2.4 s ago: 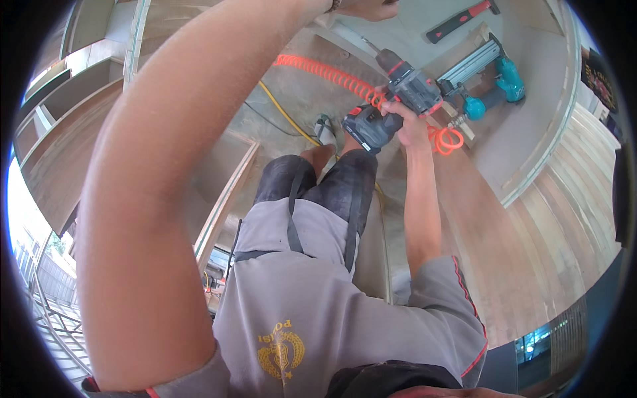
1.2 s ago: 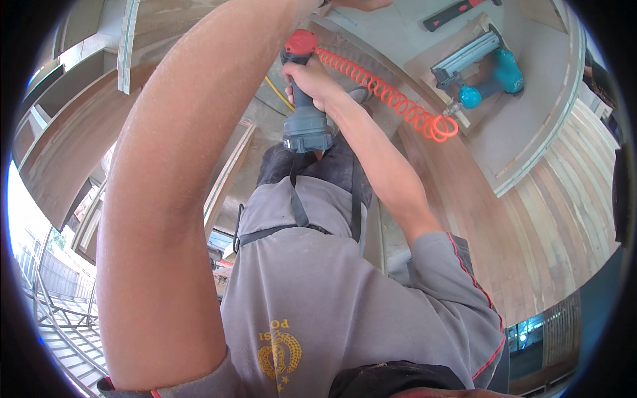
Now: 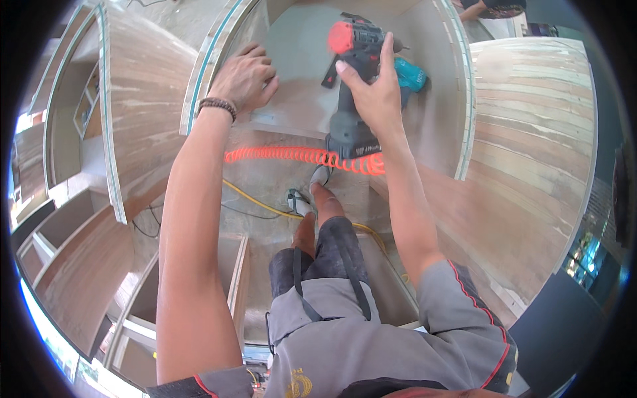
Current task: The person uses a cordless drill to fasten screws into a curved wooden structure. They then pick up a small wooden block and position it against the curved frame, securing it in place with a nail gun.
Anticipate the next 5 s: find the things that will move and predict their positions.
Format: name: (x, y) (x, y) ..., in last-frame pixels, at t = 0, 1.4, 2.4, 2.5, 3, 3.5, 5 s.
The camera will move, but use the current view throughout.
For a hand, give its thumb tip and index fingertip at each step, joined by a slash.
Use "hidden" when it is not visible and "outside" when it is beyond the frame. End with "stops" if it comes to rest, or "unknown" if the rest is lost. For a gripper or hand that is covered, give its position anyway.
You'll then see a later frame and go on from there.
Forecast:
grey and red cordless drill: (360, 50) (392, 88) (392, 88) (392, 88) (392, 88) (392, 88) (368, 137)
hammer with red and black handle: (331, 72) (345, 45) (256, 152) (267, 191) (252, 162) (325, 103) (331, 82)
right hand: (340, 69)/(393, 38) (335, 55)/(347, 31) (285, 160)/(277, 148) (294, 194)/(282, 182) (283, 156)/(277, 142) (339, 125)/(345, 112) (348, 152)/(350, 139)

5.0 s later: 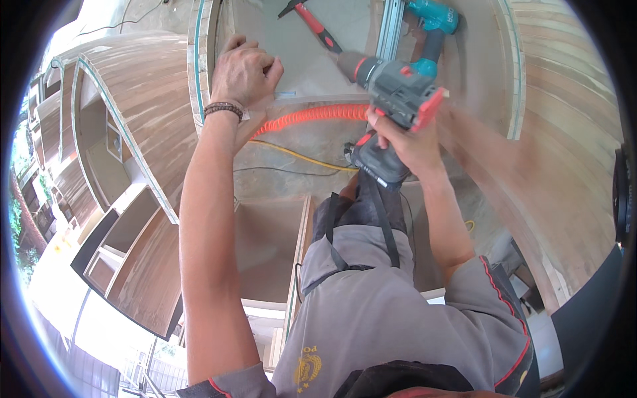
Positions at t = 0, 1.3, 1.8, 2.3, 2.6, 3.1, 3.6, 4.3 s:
grey and red cordless drill: (396, 98) (359, 111) (359, 114) (359, 110) (358, 109) stops
left hand: (276, 59)/(265, 72) (281, 60)/(270, 71) (280, 60)/(271, 68) (278, 62)/(269, 71) (281, 62)/(272, 71) (285, 62)/(274, 71) (292, 60)/(275, 74) (305, 57)/(285, 72)
right hand: (375, 118)/(375, 102) (353, 132)/(345, 124) (351, 135)/(344, 129) (350, 133)/(349, 127) (349, 130)/(349, 127) stops

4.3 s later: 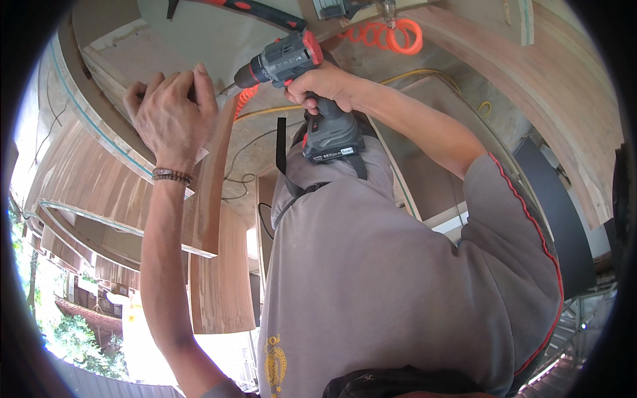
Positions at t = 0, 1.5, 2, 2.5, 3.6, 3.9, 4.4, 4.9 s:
grey and red cordless drill: (292, 68) (286, 71) (285, 63) (415, 39) (283, 57) (285, 48) stops
left hand: (200, 67)/(195, 92) (207, 67)/(199, 92) (202, 59)/(195, 78) (204, 38)/(197, 37) (174, 60)/(169, 52) (177, 48)/(173, 60) (181, 46)/(177, 50) (182, 48)/(177, 54)
right hand: (296, 98)/(301, 92) (289, 102)/(280, 91) (285, 95)/(278, 83) (398, 87)/(389, 68) (275, 83)/(277, 77) (277, 71)/(278, 68) (283, 66)/(272, 63) (285, 64)/(277, 62)

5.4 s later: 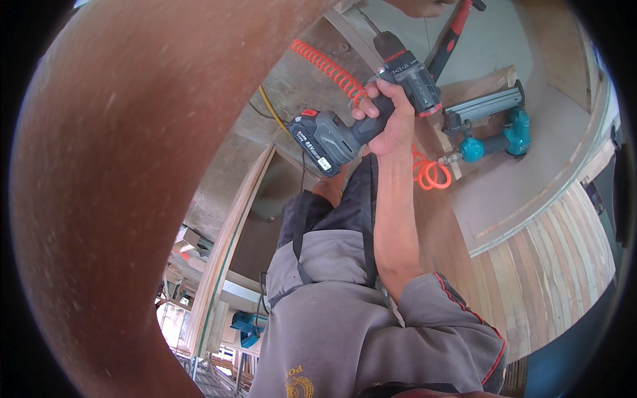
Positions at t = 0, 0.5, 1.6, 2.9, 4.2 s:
grey and red cordless drill: (406, 86) (407, 92) (403, 86) (396, 73) (393, 159)
left hand: (430, 2)/outside (428, 1)/outside (428, 0)/outside (424, 7)/outside (356, 34)/(336, 12)
right hand: (383, 83)/(380, 74) (378, 89)/(371, 83) (370, 87)/(373, 76) (361, 72)/(362, 64) (369, 175)/(371, 166)

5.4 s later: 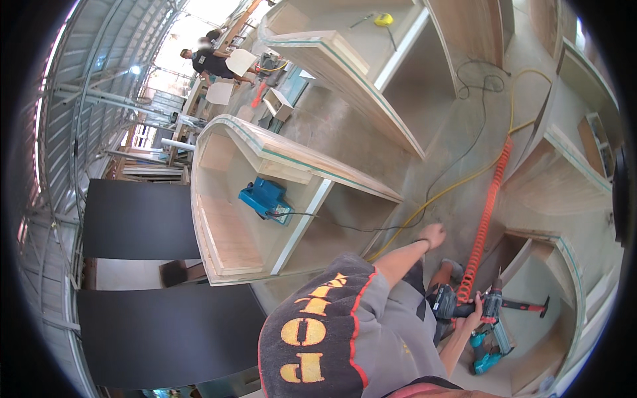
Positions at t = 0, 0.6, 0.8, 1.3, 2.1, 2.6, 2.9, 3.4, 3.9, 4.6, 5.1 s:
grey and red cordless drill: (486, 306) (485, 288) (478, 277) (481, 250) (487, 232) (492, 240) (499, 247) (499, 247) (511, 226) (473, 191) (464, 168)
left hand: (444, 234)/(442, 234) (410, 271)/(412, 266) (407, 274)/(406, 269) (379, 246)/(381, 243) (332, 170)/(340, 150) (428, 258)/(428, 255) (428, 256)/(427, 252) (424, 245)/(424, 239) (435, 248)/(434, 243) (386, 199)/(387, 201) (391, 201)/(394, 207)
right hand: (478, 296)/(478, 292) (476, 277)/(478, 272) (470, 266)/(471, 261) (469, 239)/(470, 239) (497, 217)/(494, 220) (502, 224)/(500, 228) (503, 229)/(502, 233) (502, 227)/(501, 228) (499, 220)/(501, 220) (480, 192)/(485, 186) (469, 171)/(472, 159)

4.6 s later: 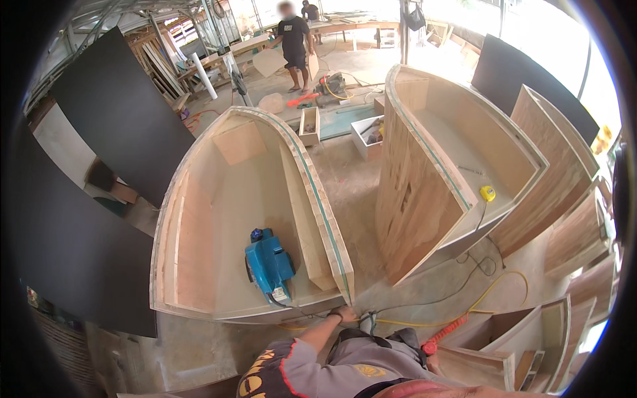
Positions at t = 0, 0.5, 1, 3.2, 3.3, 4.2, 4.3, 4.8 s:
grey and red cordless drill: (420, 346) (424, 325) (426, 320) (425, 310) (419, 311) (418, 310) (417, 311) (415, 316)
right hand: (425, 351)/(431, 348) (427, 331)/(435, 322) (420, 325)/(428, 318) (422, 316)/(428, 309) (418, 315)/(424, 309) (416, 319)/(424, 309) stops

